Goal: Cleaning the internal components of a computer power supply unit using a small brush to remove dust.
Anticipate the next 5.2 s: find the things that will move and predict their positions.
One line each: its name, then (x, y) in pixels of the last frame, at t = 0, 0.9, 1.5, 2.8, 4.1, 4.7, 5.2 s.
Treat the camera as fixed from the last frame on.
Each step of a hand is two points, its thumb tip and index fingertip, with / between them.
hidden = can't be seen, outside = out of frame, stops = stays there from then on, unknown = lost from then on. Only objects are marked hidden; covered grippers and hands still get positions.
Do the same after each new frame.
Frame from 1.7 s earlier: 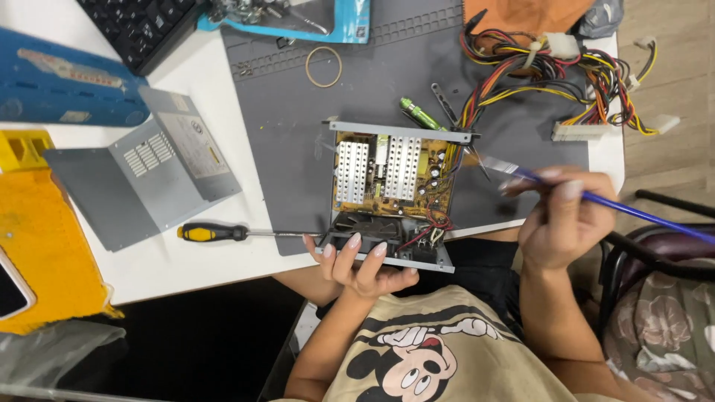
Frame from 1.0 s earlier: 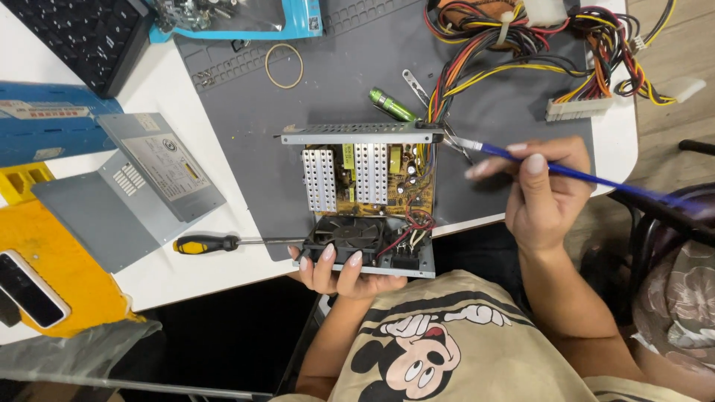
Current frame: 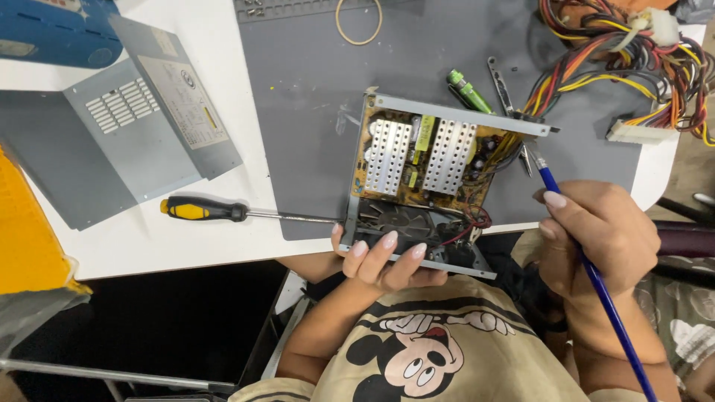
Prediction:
small blue-handled paintbrush: (590, 271) (509, 251) (546, 227) (491, 265) (463, 206) (414, 208) (488, 282)
open computer power supply unit with cables: (430, 184) (420, 179) (420, 173) (409, 181) (397, 189) (397, 182) (409, 179)
left hand: (444, 279)/(420, 248) (439, 270)/(417, 251) (426, 272)/(416, 248) (427, 283)/(411, 254) (430, 275)/(410, 254) (427, 277)/(413, 255) (431, 269)/(413, 252)
right hand: (553, 222)/(550, 196) (485, 209)/(502, 196) (517, 215)/(524, 205) (431, 245)/(429, 236) (360, 199)/(371, 191) (357, 196)/(373, 203) (418, 261)/(422, 252)

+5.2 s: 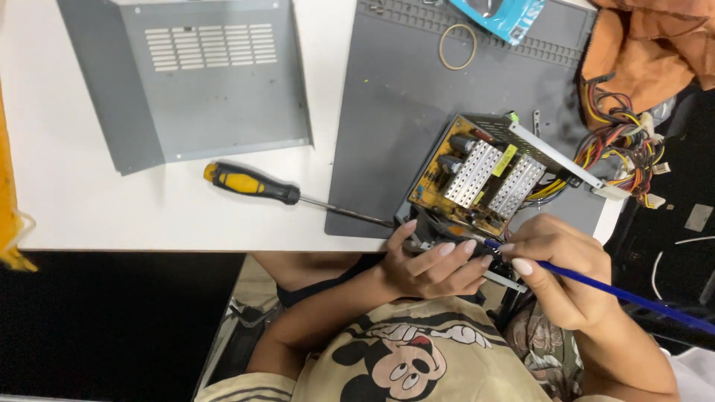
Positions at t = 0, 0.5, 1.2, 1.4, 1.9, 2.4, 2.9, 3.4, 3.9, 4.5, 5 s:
small blue-handled paintbrush: (592, 283) (579, 277) (671, 248) (675, 256) (681, 246) (666, 232) (615, 261) (629, 255) (619, 265) (619, 271) (620, 261)
open computer power supply unit with cables: (483, 195) (483, 192) (491, 202) (492, 203) (502, 206) (506, 214) (498, 213) stops
left hand: (485, 278)/(485, 258) (480, 280)/(488, 262) (486, 284)/(482, 256) (487, 285)/(483, 258) (488, 286)/(482, 255) (498, 300)/(469, 254) (498, 294)/(476, 248) (497, 297)/(480, 251) (485, 282)/(469, 243) stops
right hand: (521, 262)/(509, 258) (521, 255)/(500, 253) (614, 231)/(592, 230) (662, 250)/(621, 239) (702, 241)/(669, 226) (683, 235)/(677, 230) (591, 246)/(583, 243) (588, 237)/(585, 242) (601, 245)/(587, 248) (604, 251)/(593, 250) (601, 251)/(593, 248)

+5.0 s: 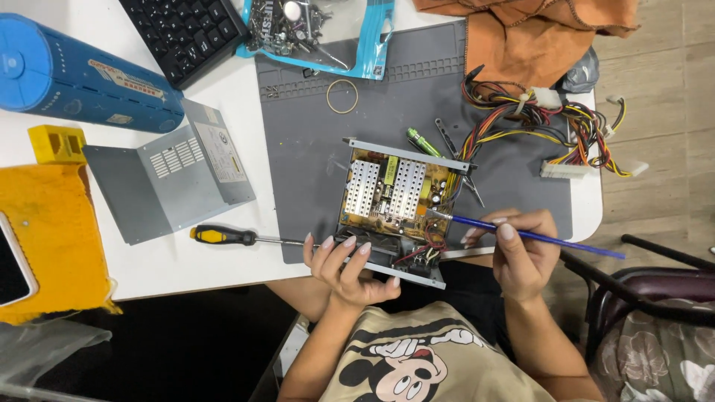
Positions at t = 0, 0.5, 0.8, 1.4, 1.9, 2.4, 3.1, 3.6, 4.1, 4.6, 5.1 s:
small blue-handled paintbrush: (527, 234) (503, 219) (506, 222) (565, 268) (558, 271) (578, 247) (568, 249) (556, 211) (546, 214) (549, 201) (544, 186)
right hand: (502, 229)/(499, 227) (462, 201)/(460, 205) (464, 206)/(462, 214) (529, 249)/(533, 253) (523, 256)/(519, 252) (534, 228)/(537, 237) (521, 227)/(527, 232) (513, 198)/(513, 195) (506, 202)/(509, 195) (506, 195)/(511, 192) (503, 178)/(500, 177)

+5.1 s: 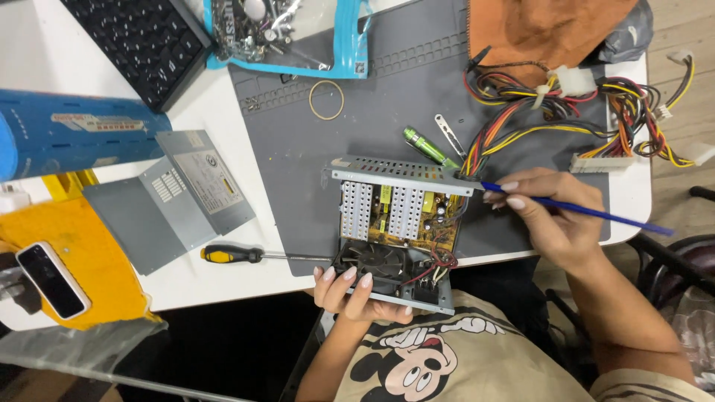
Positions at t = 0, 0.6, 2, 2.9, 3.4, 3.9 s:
small blue-handled paintbrush: (564, 205) (567, 197) (619, 232) (595, 273) (567, 290) (568, 275)
right hand: (513, 196)/(510, 192) (513, 199)/(505, 196) (556, 223)/(559, 219) (545, 259)/(544, 249) (519, 264)/(514, 258) (523, 263)/(523, 264)

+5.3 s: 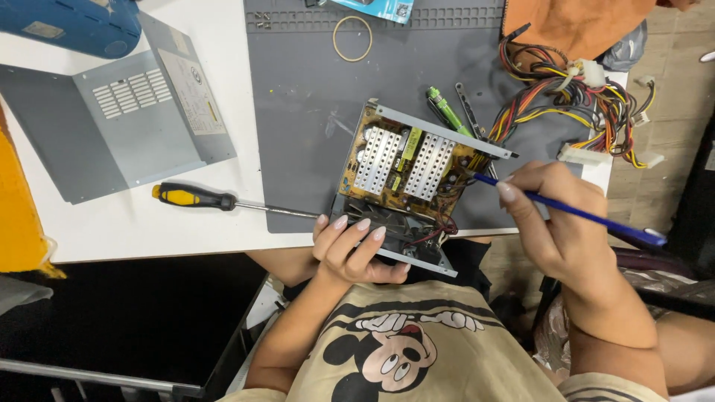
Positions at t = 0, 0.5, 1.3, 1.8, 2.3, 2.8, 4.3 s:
small blue-handled paintbrush: (561, 205) (573, 182) (546, 178) (540, 151) (550, 183) (581, 205) (531, 215)
right hand: (506, 189)/(511, 193) (513, 164)/(516, 174) (487, 165)/(501, 174) (497, 137)/(509, 173) (489, 167)/(507, 179) (517, 183)/(528, 195) (477, 198)/(480, 209)

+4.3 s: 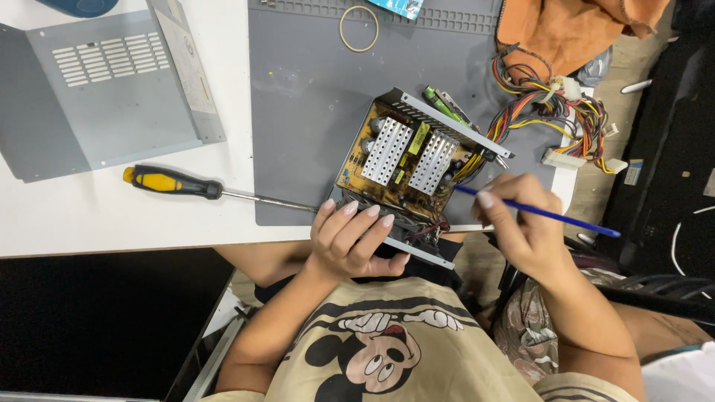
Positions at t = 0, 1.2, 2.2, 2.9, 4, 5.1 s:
small blue-handled paintbrush: (531, 210) (552, 221) (548, 185) (528, 216) (567, 224) (540, 254)
open computer power supply unit with cables: (402, 179) (420, 186) (415, 183) stops
right hand: (480, 194)/(482, 205) (526, 198)/(519, 210) (509, 166)/(501, 178) (493, 201)/(493, 218) (516, 203)/(522, 218) (506, 227)/(501, 240)

